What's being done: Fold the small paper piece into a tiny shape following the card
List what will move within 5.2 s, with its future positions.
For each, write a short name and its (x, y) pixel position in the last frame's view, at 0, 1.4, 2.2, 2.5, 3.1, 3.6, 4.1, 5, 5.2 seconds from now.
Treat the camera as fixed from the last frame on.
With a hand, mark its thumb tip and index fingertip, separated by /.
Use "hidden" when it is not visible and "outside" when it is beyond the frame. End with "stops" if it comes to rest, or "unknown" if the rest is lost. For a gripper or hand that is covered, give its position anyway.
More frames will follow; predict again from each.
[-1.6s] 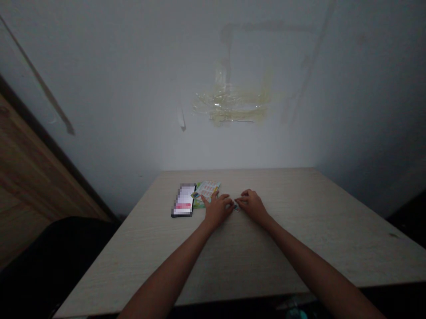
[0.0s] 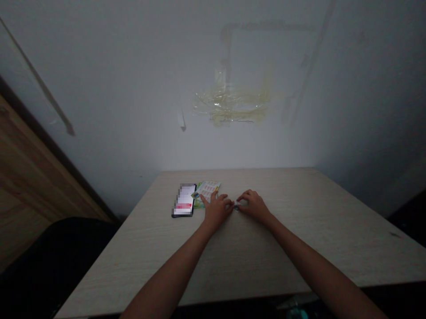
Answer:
left hand: (234, 206)/(233, 205) (233, 207)/(233, 205) (235, 207)/(234, 205) (235, 207)/(234, 206) (233, 206)/(233, 203) (237, 210)/(241, 207) (239, 213)/(247, 208) (234, 216)/(241, 211) (235, 215)/(240, 208)

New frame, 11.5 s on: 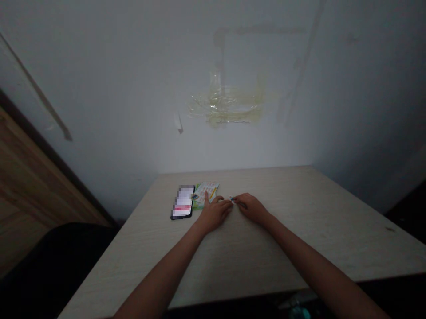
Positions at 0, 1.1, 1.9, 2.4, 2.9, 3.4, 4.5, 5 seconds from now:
right hand: (240, 205)/(233, 202) (240, 206)/(234, 204) (238, 207)/(233, 203) (238, 206)/(233, 207) (239, 207)/(233, 208) (239, 208)/(234, 208) (239, 205)/(237, 200) (242, 199)/(242, 198)

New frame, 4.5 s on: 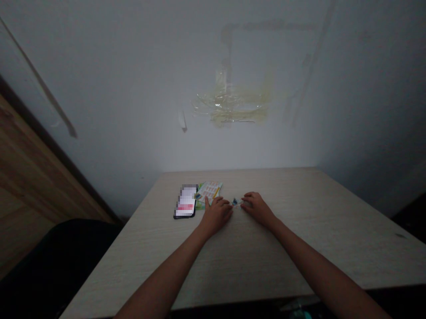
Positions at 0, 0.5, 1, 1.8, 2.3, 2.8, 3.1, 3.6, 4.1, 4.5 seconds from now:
right hand: (242, 205)/(241, 200) (245, 200)/(245, 198) (246, 201)/(244, 201) (244, 207)/(238, 207) (242, 209)/(238, 210) (241, 211)/(237, 210) (240, 212)/(237, 210) (241, 209)/(239, 210) (238, 206)/(241, 207) (238, 205)/(241, 205)

